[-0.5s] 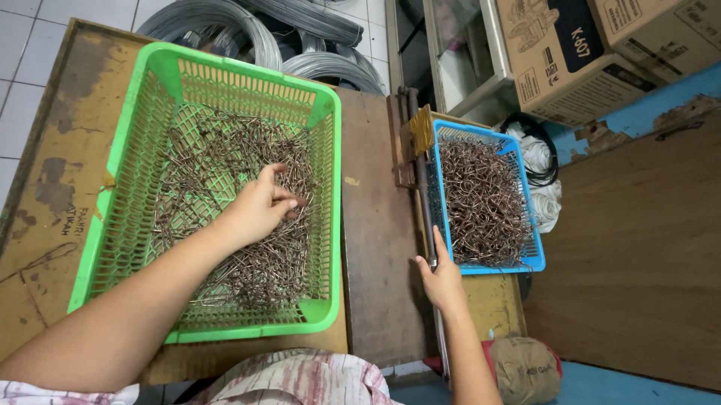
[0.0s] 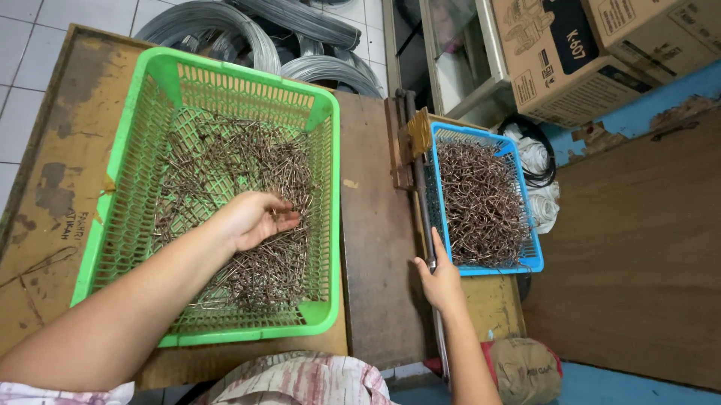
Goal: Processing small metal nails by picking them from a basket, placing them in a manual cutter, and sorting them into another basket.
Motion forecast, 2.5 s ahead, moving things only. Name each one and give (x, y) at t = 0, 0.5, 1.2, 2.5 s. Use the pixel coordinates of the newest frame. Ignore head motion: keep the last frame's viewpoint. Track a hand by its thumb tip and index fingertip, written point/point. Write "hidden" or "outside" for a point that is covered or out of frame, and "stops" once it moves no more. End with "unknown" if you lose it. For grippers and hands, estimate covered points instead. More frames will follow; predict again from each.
copper-colored looped wire pin: hidden (294, 177) (383, 161) (410, 154)
left hand: (282, 204)/(281, 194) (299, 202)/(297, 185) (363, 170)/(367, 167) (393, 157)/(400, 153)

